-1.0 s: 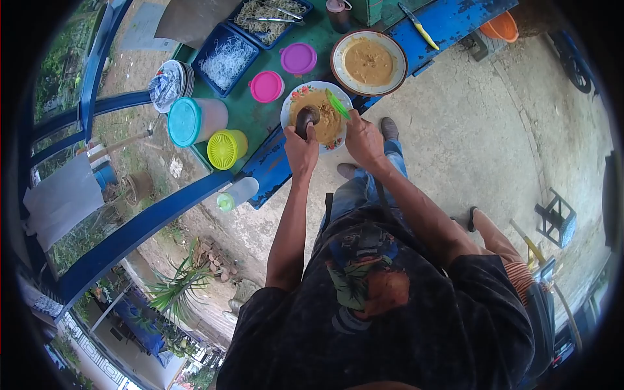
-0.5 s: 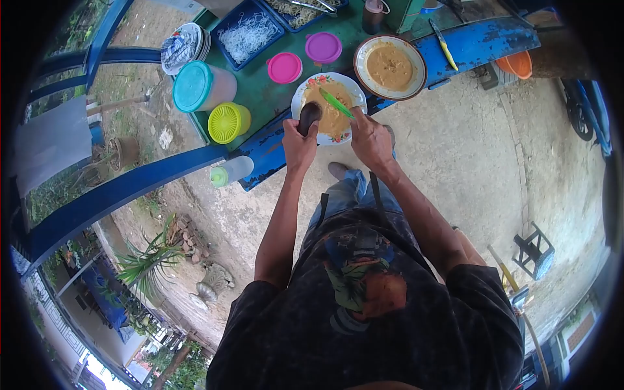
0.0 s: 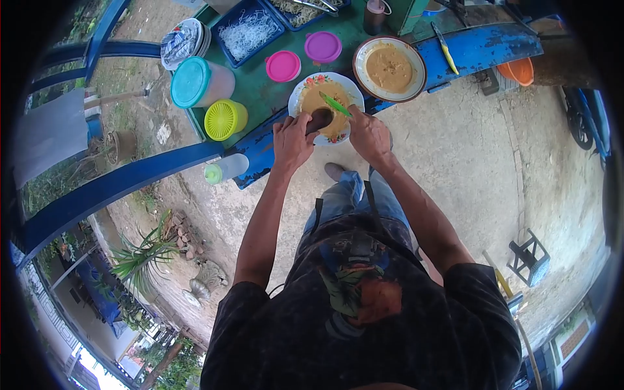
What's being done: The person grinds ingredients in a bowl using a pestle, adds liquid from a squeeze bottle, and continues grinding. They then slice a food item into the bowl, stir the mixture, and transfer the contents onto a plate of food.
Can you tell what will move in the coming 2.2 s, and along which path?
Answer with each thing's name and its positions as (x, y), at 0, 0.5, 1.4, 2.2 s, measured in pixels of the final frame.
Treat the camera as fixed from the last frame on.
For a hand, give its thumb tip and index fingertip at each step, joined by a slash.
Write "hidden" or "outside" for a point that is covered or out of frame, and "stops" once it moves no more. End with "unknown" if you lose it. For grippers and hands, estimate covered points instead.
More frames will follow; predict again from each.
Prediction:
dark brown pestle: (318, 120) (321, 120) (340, 114) (318, 113)
green plastic spoon: (336, 105) (340, 113) (396, 75) (396, 75)
left hand: (315, 131)/(307, 118) (310, 132)/(313, 122) (302, 148)/(294, 145) (304, 137)/(308, 131)
right hand: (351, 121)/(351, 110) (356, 119)/(351, 109) (343, 107)/(347, 128) (311, 116)/(334, 104)

